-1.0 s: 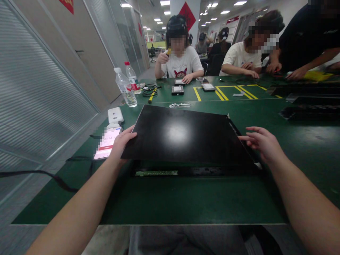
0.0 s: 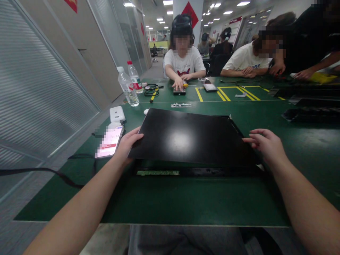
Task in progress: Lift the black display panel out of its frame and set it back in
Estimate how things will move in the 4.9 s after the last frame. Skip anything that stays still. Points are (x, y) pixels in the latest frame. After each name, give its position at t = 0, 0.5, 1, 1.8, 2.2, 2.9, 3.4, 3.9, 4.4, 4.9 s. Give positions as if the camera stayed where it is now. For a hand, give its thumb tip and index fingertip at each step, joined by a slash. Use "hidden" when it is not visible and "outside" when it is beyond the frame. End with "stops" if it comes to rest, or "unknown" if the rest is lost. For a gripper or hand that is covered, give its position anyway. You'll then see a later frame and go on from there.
right hand: (247, 135)/(251, 133) (246, 136)/(249, 134) (245, 138)/(247, 135) (243, 139)/(245, 135) (242, 140)/(241, 138) (243, 140)/(239, 140) stops

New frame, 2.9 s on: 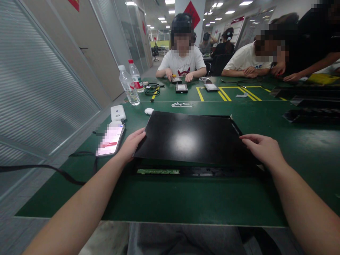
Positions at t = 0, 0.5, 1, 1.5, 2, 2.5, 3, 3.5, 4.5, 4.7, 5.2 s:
left hand: (150, 134)/(153, 129) (150, 134)/(153, 128) (149, 134)/(152, 127) (150, 134)/(152, 127) (148, 134)/(151, 127) (148, 134)/(151, 127) (149, 133)/(151, 127) (150, 134)/(150, 128) (153, 143)/(150, 137) stops

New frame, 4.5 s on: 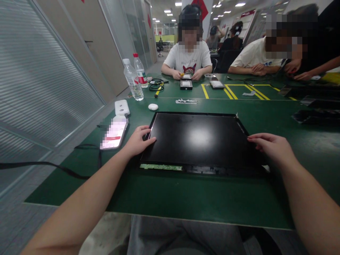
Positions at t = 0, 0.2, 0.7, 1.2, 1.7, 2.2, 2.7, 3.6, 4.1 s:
left hand: (156, 138)/(153, 133) (156, 138)/(153, 133) (158, 139)/(154, 135) (158, 139)/(155, 133) (160, 146)/(159, 133) (159, 161)/(167, 145) (156, 161)/(167, 145) (159, 158)/(167, 145) (154, 137)/(154, 129)

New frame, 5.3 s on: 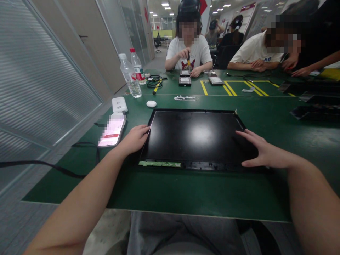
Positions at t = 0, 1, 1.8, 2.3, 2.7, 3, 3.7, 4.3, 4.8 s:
left hand: (148, 133)/(153, 130) (148, 134)/(152, 130) (147, 134)/(151, 129) (148, 133)/(154, 131) (148, 134)/(154, 130) (148, 134)/(154, 129) (147, 133)/(148, 131) (149, 127)/(150, 123) (151, 130)/(144, 120)
right hand: (240, 161)/(236, 132) (240, 162)/(232, 134) (241, 140)/(240, 130) (251, 140)/(243, 135) (253, 143)/(243, 136) (251, 143)/(242, 137) (249, 140)/(241, 135) (246, 139)/(241, 134) (246, 139)/(240, 134)

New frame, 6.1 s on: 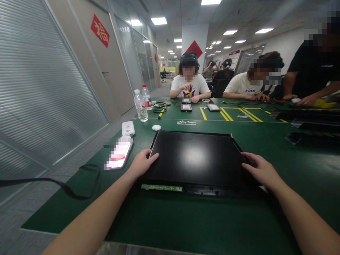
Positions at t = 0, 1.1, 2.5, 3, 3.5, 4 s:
black display panel: (198, 158) (199, 152) (247, 139) (256, 141) (265, 143) (274, 145)
left hand: (159, 153)/(157, 156) (157, 150)/(155, 149) (154, 150)/(153, 144) (156, 156)/(155, 148) stops
right hand: (243, 163)/(240, 155) (243, 158)/(242, 155) (275, 153)/(281, 153) unknown

